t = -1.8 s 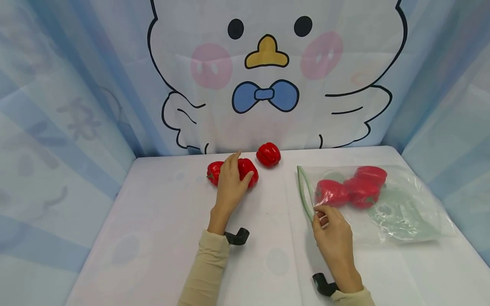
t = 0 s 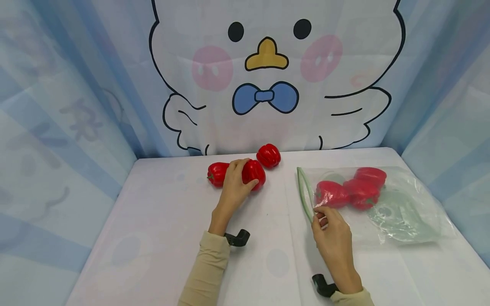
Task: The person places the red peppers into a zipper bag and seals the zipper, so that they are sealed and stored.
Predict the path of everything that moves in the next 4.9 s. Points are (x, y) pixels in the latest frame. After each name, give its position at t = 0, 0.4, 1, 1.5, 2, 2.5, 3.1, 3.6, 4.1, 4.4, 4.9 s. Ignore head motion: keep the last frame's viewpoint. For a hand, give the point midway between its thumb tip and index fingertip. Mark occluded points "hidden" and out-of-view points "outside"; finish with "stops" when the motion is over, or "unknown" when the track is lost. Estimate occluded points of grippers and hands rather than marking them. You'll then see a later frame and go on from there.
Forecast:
red bell pepper: (253, 173) (258, 175) (271, 180) (283, 186) (294, 192) (299, 194) (304, 195) (309, 199) (314, 199) (321, 199) (327, 201)
red bell pepper: (332, 195) (332, 195) (332, 195) (332, 195) (332, 195) (332, 195) (332, 195) (337, 197) (342, 198) (350, 203) (358, 208)
red bell pepper: (362, 195) (362, 195) (362, 195) (362, 195) (362, 195) (362, 195) (362, 195) (367, 196) (372, 199) (379, 200) (384, 200)
left hand: (255, 170) (259, 170) (271, 174) (282, 179) (292, 184) (295, 185) (298, 188) (302, 192) (305, 194) (306, 198) (310, 201)

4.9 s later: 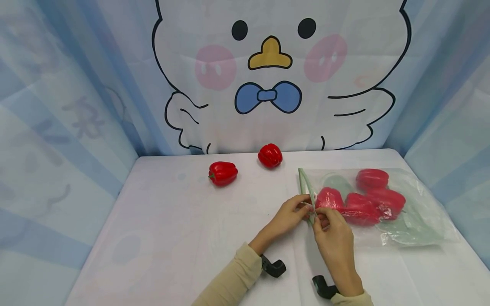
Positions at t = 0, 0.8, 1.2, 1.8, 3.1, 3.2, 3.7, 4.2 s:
red bell pepper: (329, 202) (339, 201) (343, 204) (351, 207) stops
red bell pepper: (361, 209) (371, 212) (375, 215) (385, 219) stops
red bell pepper: (387, 202) (392, 202) (395, 203) (399, 202) stops
left hand: (312, 201) (314, 205) (319, 204) (322, 208) (291, 186) (285, 182) (255, 170) (237, 166)

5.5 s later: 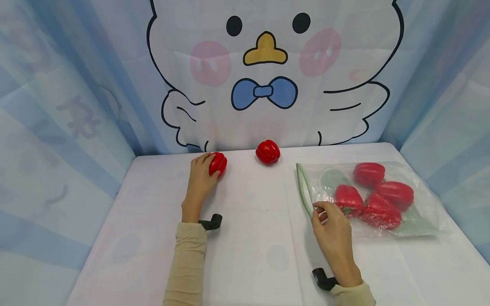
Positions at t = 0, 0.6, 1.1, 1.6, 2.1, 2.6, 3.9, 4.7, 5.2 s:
red bell pepper: (217, 165) (213, 165) (227, 168) (241, 170) (251, 175) (269, 181) (302, 187) (307, 184) (319, 184)
left hand: (218, 163) (216, 161) (227, 161) (237, 161) (247, 166) (265, 171) (298, 179) (300, 178) (306, 183)

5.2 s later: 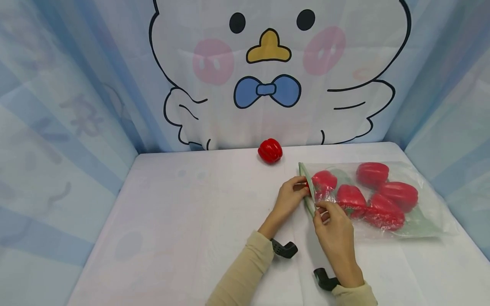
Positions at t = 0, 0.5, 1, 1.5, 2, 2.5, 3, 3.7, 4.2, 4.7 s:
red bell pepper: (351, 201) (355, 200) (363, 200) (365, 199) stops
red bell pepper: (322, 184) (331, 184) (339, 183) (343, 182) stops
red bell pepper: (384, 212) (389, 216) (397, 217) stops
left hand: (309, 182) (314, 187) (319, 190) (323, 188) (323, 183) (304, 177) (274, 150) (270, 147) (273, 152) (273, 154)

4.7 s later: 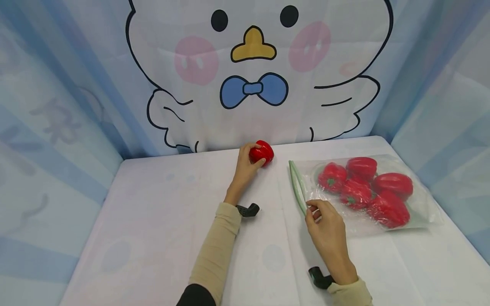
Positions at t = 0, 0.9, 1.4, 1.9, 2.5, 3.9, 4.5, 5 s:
red bell pepper: (261, 154) (258, 154) (257, 156) (265, 164) (280, 179) (304, 191) (317, 194) (329, 197)
left hand: (263, 154) (256, 151) (254, 153) (261, 160) (278, 176) (297, 189) (306, 191) (306, 194)

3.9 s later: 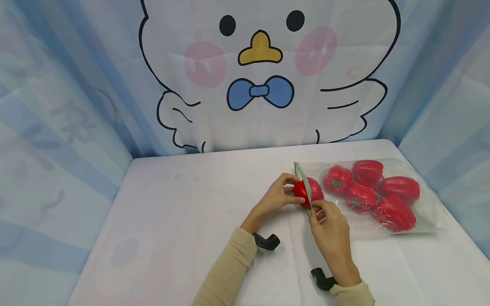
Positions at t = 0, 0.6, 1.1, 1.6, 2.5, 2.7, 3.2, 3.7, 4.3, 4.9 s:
red bell pepper: (309, 192) (321, 195) (333, 199) (336, 200) (343, 205) stops
left hand: (302, 190) (310, 192) (310, 196) (315, 200) (318, 207) (316, 206) (298, 199) (312, 226) (319, 234) (319, 236)
right hand: (313, 208) (313, 208) (312, 207) (312, 207) (312, 207) (312, 207) (320, 206) (329, 226) (318, 244) (316, 242)

